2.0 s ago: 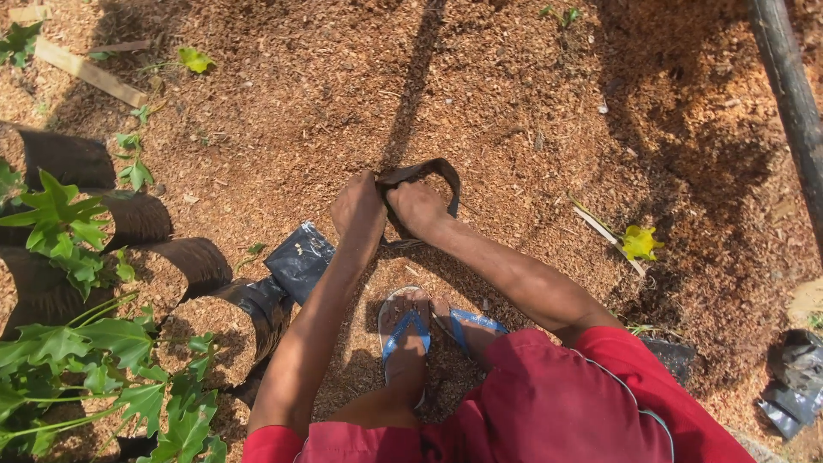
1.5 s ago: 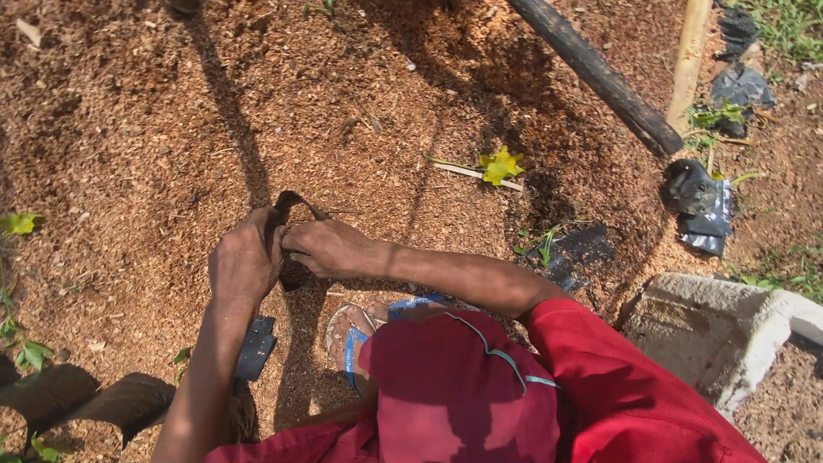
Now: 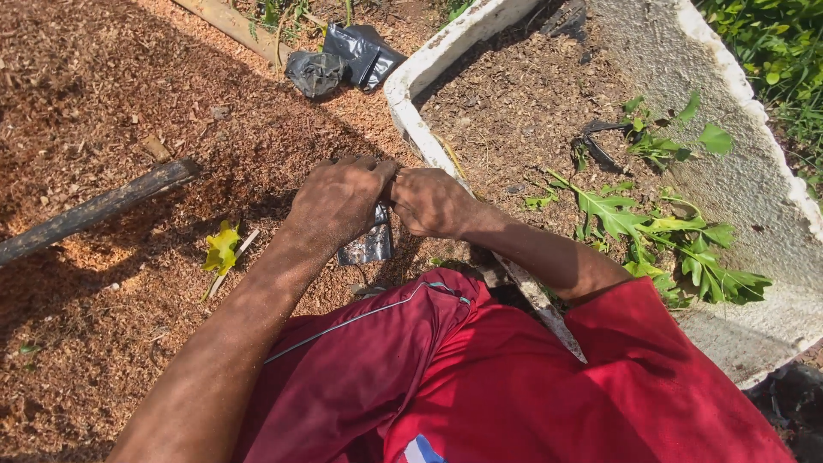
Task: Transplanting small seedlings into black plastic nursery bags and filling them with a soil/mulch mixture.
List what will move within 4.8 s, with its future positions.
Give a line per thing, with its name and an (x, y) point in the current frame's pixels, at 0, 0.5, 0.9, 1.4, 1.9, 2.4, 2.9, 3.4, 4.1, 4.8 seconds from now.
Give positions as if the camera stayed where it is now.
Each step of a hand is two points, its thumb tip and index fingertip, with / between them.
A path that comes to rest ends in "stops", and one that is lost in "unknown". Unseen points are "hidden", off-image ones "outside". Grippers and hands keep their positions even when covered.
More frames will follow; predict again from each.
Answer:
large root clump with lobed leaves: (553, 161) (553, 161) (553, 161) (553, 161) (540, 108) (508, 110) outside (332, 69) (170, 155) (170, 155)
left hand: (363, 192)/(381, 170) (453, 204)/(474, 195) (461, 210)/(480, 203) (457, 199)/(473, 196) (443, 203)/(446, 205) (369, 172)/(369, 176) (225, 181)/(213, 183) (265, 238)/(259, 236) (244, 237)/(230, 222) (437, 196)/(450, 193)
right hand: (400, 203)/(405, 204) (553, 217)/(542, 204) (490, 170)/(508, 111) (482, 173)/(490, 112) (484, 171)/(490, 114) (506, 130)/(528, 105) outside unknown

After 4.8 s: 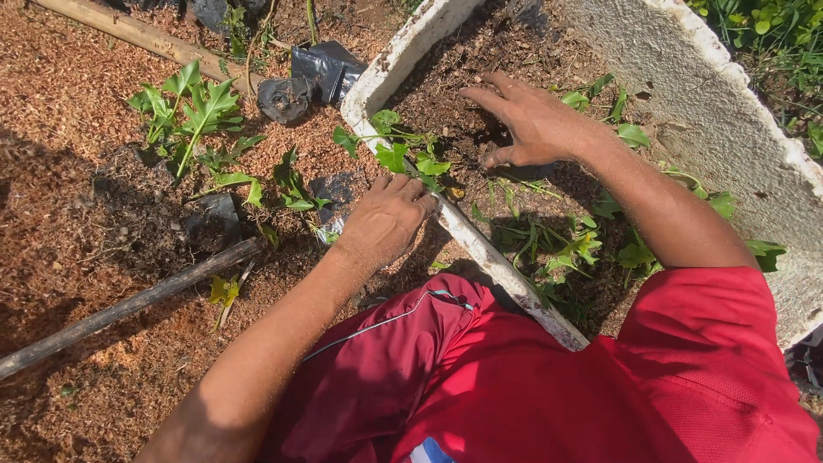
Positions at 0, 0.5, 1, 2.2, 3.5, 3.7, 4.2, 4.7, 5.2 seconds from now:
small green seedling with root ball: (418, 148) (418, 148) (63, 173) outside outside outside outside outside outside
hoe with dark wooden handle: (129, 306) (129, 306) (129, 306) (129, 306) (129, 306) (129, 306) (129, 306) (129, 306) outside
left hand: (410, 211)/(423, 205) (375, 217)/(384, 210) (260, 223)/(251, 212) outside outside outside outside outside outside/(268, 445)
right hand: (487, 165)/(461, 87) (468, 123)/(461, 78) (241, 134)/(273, 19) (63, 345)/(20, 319) outside outside outside outside (29, 395)/outside

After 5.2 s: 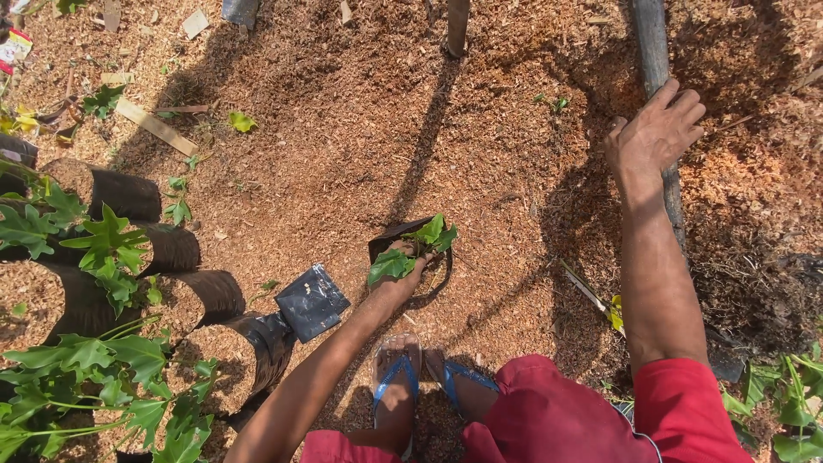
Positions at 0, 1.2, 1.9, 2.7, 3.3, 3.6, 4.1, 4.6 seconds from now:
small green seedling with root ball: (414, 251) (415, 252) (414, 248) (417, 259) (411, 258) (411, 257) (406, 251) (380, 242)
hoe with dark wooden handle: (660, 116) (657, 142) (552, 127) (588, 129) (608, 130) (653, 135) (637, 98) (575, 169)
left hand: (388, 283)/(419, 264) (389, 258)/(414, 255) (390, 277)/(420, 270) (401, 289)/(426, 269) (394, 291)/(428, 269) (390, 293)/(427, 270) (379, 251)/(408, 253) (410, 250)/(407, 251)
right hand: (623, 122)/(674, 86) (600, 23)/(615, 27) (539, 141)/(539, 144) unknown

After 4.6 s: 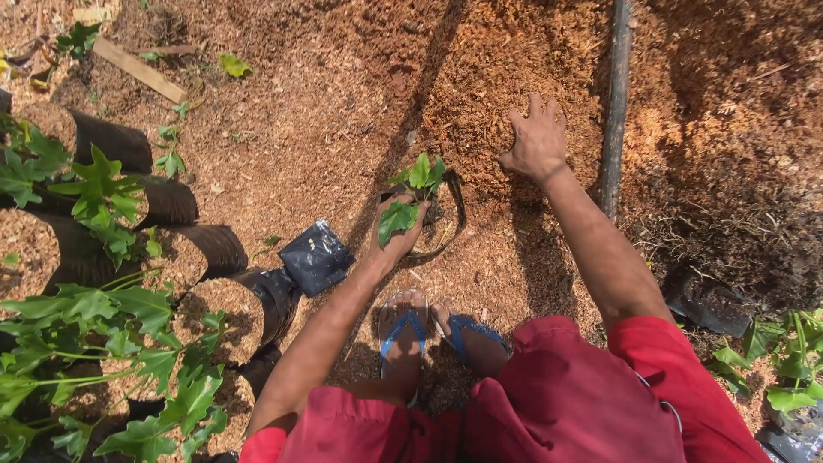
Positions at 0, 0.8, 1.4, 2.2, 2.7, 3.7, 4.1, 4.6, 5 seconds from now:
small green seedling with root ball: (411, 197) (440, 246) (410, 187) (408, 176) (408, 176) (408, 176) (419, 251) (430, 231) (411, 207)
left hand: (431, 208)/(427, 210) (433, 230)/(427, 228) (422, 192)/(405, 168) (423, 236)/(407, 218) (425, 259)/(420, 245) (428, 216)/(399, 184) (425, 226)/(424, 224) (417, 230)/(416, 229) (427, 219)/(414, 196)
right hand: (497, 157)/(514, 121) (456, 136)/(465, 128) (489, 170)/(492, 159) (486, 202)/(517, 174) (483, 173)/(508, 158) (475, 188)/(504, 152) (483, 181)/(509, 167) (418, 125)/(430, 114) (481, 178)/(496, 158)

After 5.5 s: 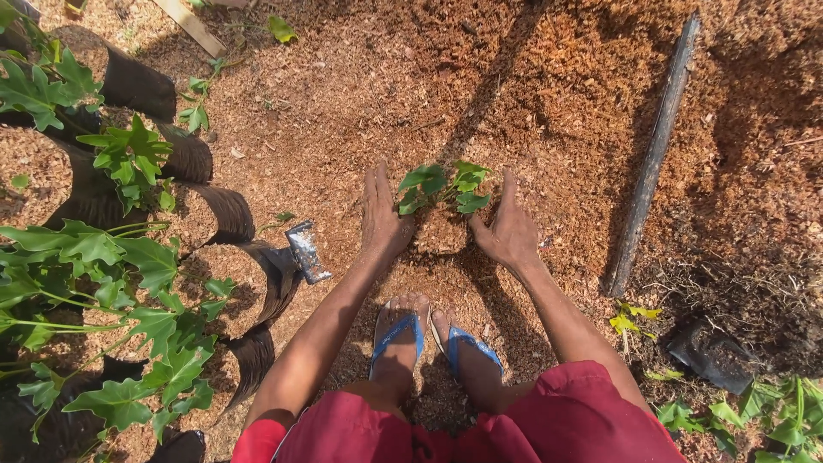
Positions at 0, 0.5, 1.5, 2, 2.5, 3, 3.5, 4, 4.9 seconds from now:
small green seedling with root ball: (444, 189) (444, 189) (472, 207) (490, 177) (481, 151) (449, 166) (449, 166) (449, 166) (454, 191)
left hand: (398, 184)/(393, 161) (394, 204)/(410, 209) (447, 219)/(445, 211) (451, 199)/(452, 176) (451, 177)/(449, 173) (423, 170)/(417, 160) (456, 208)/(427, 160) (419, 205)/(387, 175) (417, 198)/(407, 170)
right hand: (478, 212)/(507, 169) (537, 114)/(581, 86) (491, 133)/(479, 124) (621, 73)/(703, 40) (530, 214)/(528, 190) (475, 229)/(485, 185) (518, 160)/(521, 154) (507, 207)/(506, 179) (470, 225)/(475, 230)

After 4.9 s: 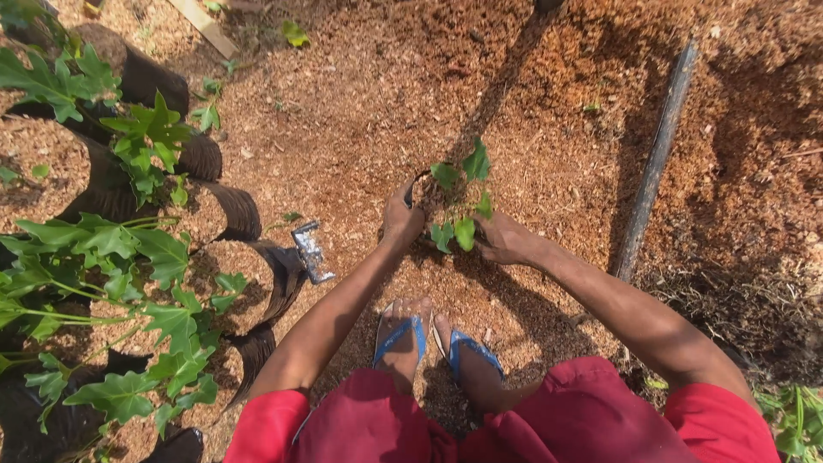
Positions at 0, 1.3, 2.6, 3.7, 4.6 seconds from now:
small green seedling with root ball: (460, 197) (453, 233) (437, 182) (441, 199) (435, 190)
left hand: (421, 206)/(412, 180) (445, 234)/(453, 224) (437, 208)/(433, 192) (451, 208)/(446, 179) (454, 217)/(422, 169)
right hand: (472, 233)/(477, 238) (514, 172)/(499, 179) (471, 196)/(469, 182) (482, 163)/(459, 160) (505, 196)/(509, 187)

